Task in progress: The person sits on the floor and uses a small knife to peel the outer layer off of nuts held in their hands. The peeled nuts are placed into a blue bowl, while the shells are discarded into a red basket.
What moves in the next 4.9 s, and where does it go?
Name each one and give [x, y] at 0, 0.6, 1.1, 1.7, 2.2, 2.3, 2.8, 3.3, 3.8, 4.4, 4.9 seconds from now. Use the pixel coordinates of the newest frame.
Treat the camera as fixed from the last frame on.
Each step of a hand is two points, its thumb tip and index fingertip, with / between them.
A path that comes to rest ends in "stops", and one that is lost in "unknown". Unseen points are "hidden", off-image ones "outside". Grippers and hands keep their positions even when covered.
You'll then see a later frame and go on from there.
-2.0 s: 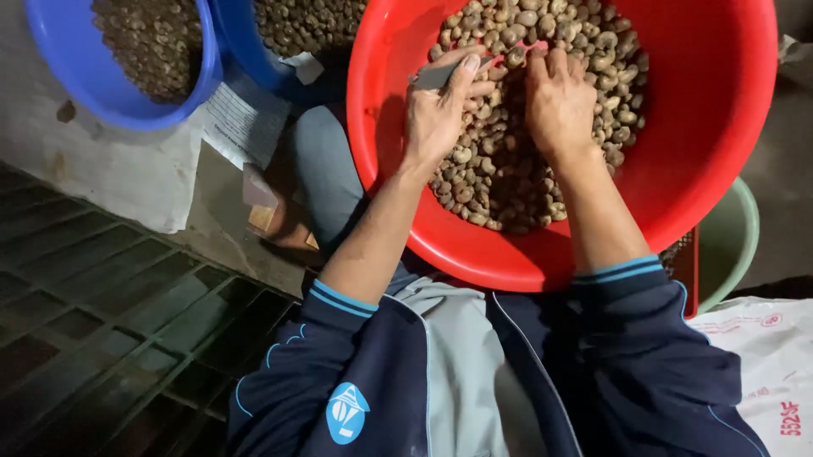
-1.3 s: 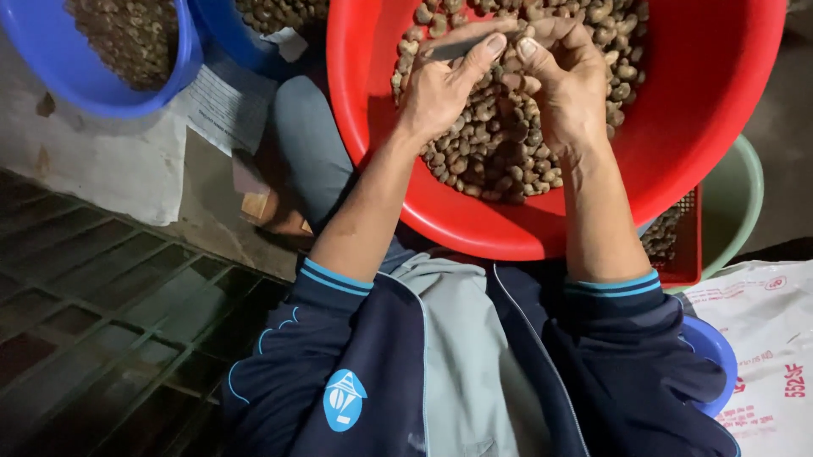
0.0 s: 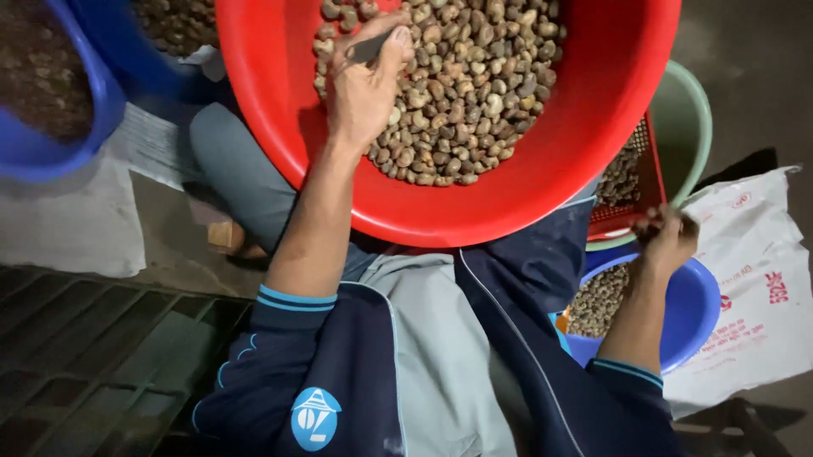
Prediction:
small dark peeling knife: [370, 48] [378, 48] [369, 43] [361, 47] [370, 54] [369, 50] [353, 46] [365, 52] [368, 52] [366, 47] [364, 44]
left hand: [400, 39]/[404, 15] [401, 40]/[408, 19] [387, 27]/[388, 4] [401, 37]/[410, 11] [411, 45]/[414, 17] [409, 42]/[411, 15] [391, 33]/[400, 9] [406, 41]/[416, 23] [412, 45]/[422, 30] [405, 40]/[412, 16] [404, 37]/[416, 16]
right hand: [669, 209]/[673, 210] [747, 199]/[764, 182] [428, 65]/[400, 31] [434, 30]/[428, 4] [437, 26]/[430, 6] [429, 35]/outside [419, 42]/[424, 8] [415, 49]/[420, 10] [420, 43]/[424, 9] [426, 32]/[416, 27] [429, 35]/[416, 0]

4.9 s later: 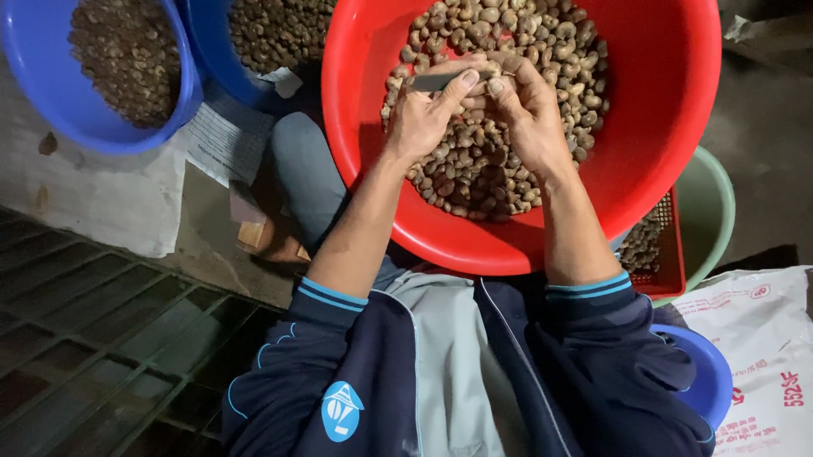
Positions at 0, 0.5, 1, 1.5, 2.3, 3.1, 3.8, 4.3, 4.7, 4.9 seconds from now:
small dark peeling knife: [436, 81] [425, 76] [435, 82] [424, 80] [414, 66] [439, 81] [436, 82] [431, 81] [437, 83] [440, 85]
brown cashew nut: [490, 71] [530, 63] hidden hidden hidden hidden hidden hidden hidden hidden
left hand: [471, 80]/[483, 65] [457, 66]/[464, 54] [460, 79]/[466, 62] [450, 67]/[455, 47] [439, 52]/[445, 35] [475, 76]/[485, 56] [471, 78]/[484, 66] [470, 73]/[479, 48] [473, 79]/[485, 51] [480, 82]/[491, 62]
right hand: [493, 82]/[486, 53] [526, 68]/[524, 63] [715, 263]/[705, 264] [733, 300]/[763, 286] [458, 103]/[454, 81] [498, 76]/[497, 42] [493, 78]/[490, 49] [501, 76]/[483, 59] [502, 77]/[485, 62] [507, 75]/[490, 57]

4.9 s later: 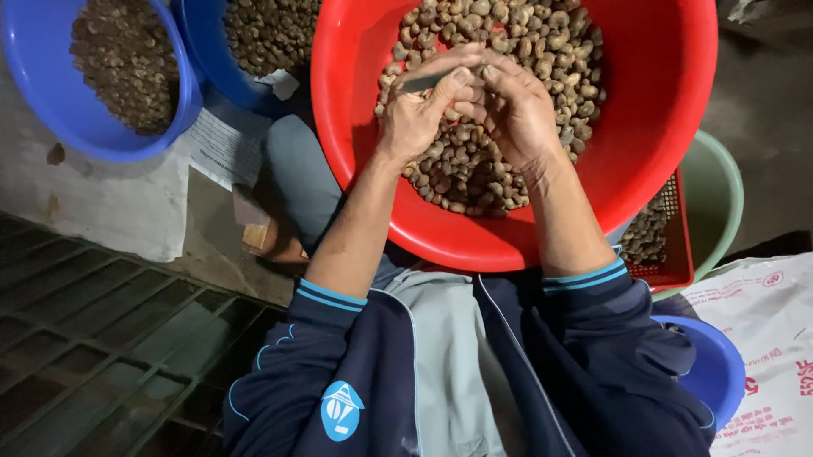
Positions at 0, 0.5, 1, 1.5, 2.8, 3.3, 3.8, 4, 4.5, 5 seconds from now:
brown cashew nut: [480, 69] [693, 143] hidden hidden hidden hidden hidden hidden hidden hidden
left hand: [464, 78]/[475, 58] [446, 66]/[455, 50] [449, 64]/[455, 50] [453, 71]/[464, 62] [462, 78]/[475, 59] [464, 80]/[476, 62] [458, 74]/[472, 57] [462, 76]/[475, 59] [460, 76]/[475, 60] [458, 72]/[468, 54]
right hand: [492, 70]/[476, 52] [689, 147]/[701, 129] [687, 336]/[689, 337] [553, 171]/[541, 129] [491, 75]/[486, 48] [494, 74]/[485, 54] [489, 81]/[497, 58] [479, 78]/[494, 57] [480, 86]/[490, 50] [481, 76]/[501, 59]

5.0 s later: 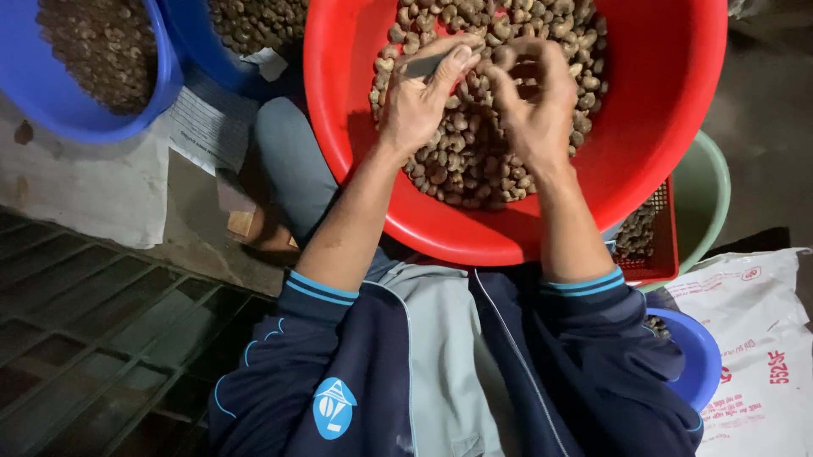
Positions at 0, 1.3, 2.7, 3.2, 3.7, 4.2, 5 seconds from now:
small dark peeling knife: [426, 66] [444, 70] [436, 67] [448, 77] [441, 73] stops
gray-brown cashew nut: hidden hidden [530, 69] [508, 62] [504, 63] [501, 63] [504, 69]
left hand: [463, 57]/[473, 38] [464, 62]/[470, 42] [470, 58]/[478, 33] [485, 74]/[496, 53] [482, 68]/[495, 51] [479, 64]/[493, 47] [480, 72]/[494, 57]
right hand: [486, 63]/[508, 45] [601, 131]/[610, 89] [540, 60]/[540, 48] [517, 75]/[514, 49] [504, 77]/[508, 43] [500, 84]/[510, 54] [490, 81]/[515, 60]

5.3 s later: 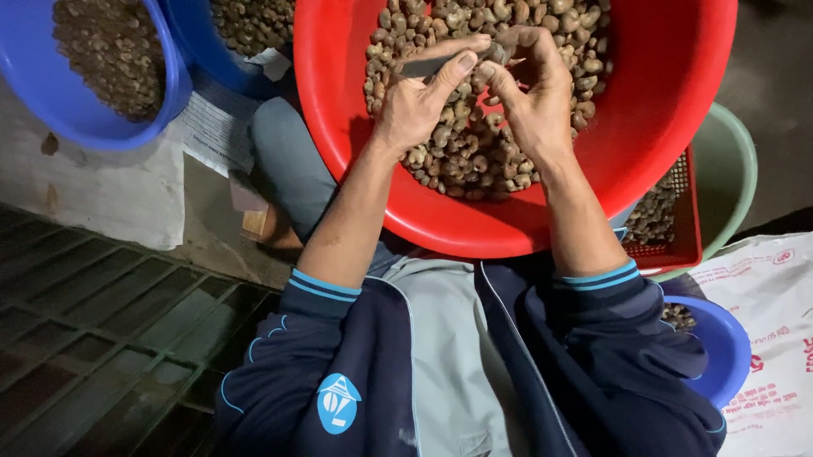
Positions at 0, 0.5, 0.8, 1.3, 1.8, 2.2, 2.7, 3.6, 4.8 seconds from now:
small dark peeling knife: [427, 66] [422, 62] [429, 69] [413, 52] [419, 58] [440, 62] [437, 61] [428, 67] [423, 71]
gray-brown cashew nut: [495, 53] [493, 53] [494, 59] [634, 54] hidden hidden hidden hidden hidden
left hand: [470, 62]/[482, 42] [465, 56]/[482, 41] [471, 68]/[487, 56] [447, 40]/[454, 18] [452, 52]/[455, 31] [464, 54]/[469, 38] [463, 52]/[463, 26] [468, 64]/[482, 46] [472, 62]/[483, 54]
right hand: [480, 70]/[503, 40] [484, 68]/[509, 36] [488, 68]/[517, 19] [624, 66]/[643, 29] [696, 193]/[710, 186] [561, 143]/[558, 108] [474, 89]/[470, 82] [484, 74]/[490, 40] [488, 72]/[495, 42]

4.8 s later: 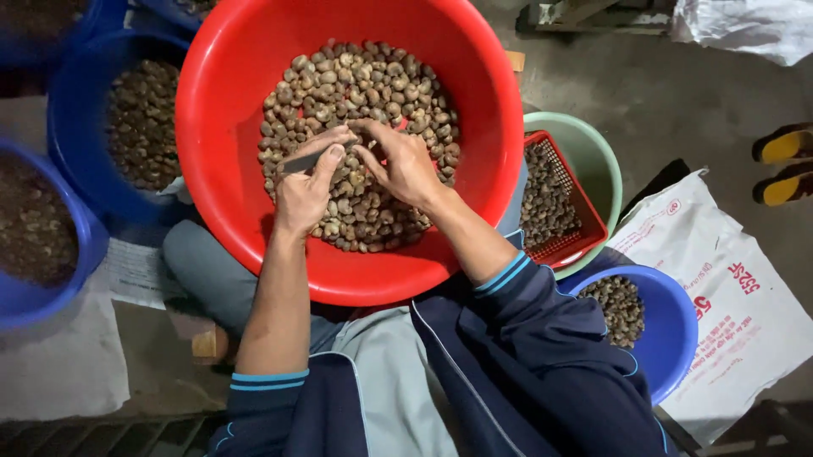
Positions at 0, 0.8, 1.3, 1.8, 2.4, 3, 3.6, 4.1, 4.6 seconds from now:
brown cashew nut: [354, 138] [353, 138] [356, 137] [357, 132] [355, 129] [360, 135] [540, 125] hidden hidden
left hand: [339, 145]/[347, 136] [330, 143]/[342, 134] [338, 146]/[348, 138] [336, 145]/[345, 135] [333, 141]/[342, 130] [343, 142]/[352, 127] [329, 144]/[329, 131] [327, 141]/[324, 124] [311, 136]/[313, 120]
right hand: [358, 146]/[353, 124] [357, 147]/[356, 124] [357, 142]/[357, 124] [358, 143]/[355, 123] [363, 141]/[359, 119] [362, 142]/[363, 123] [530, 135]/[548, 116] [559, 223]/[567, 221] [565, 151]/[565, 131]

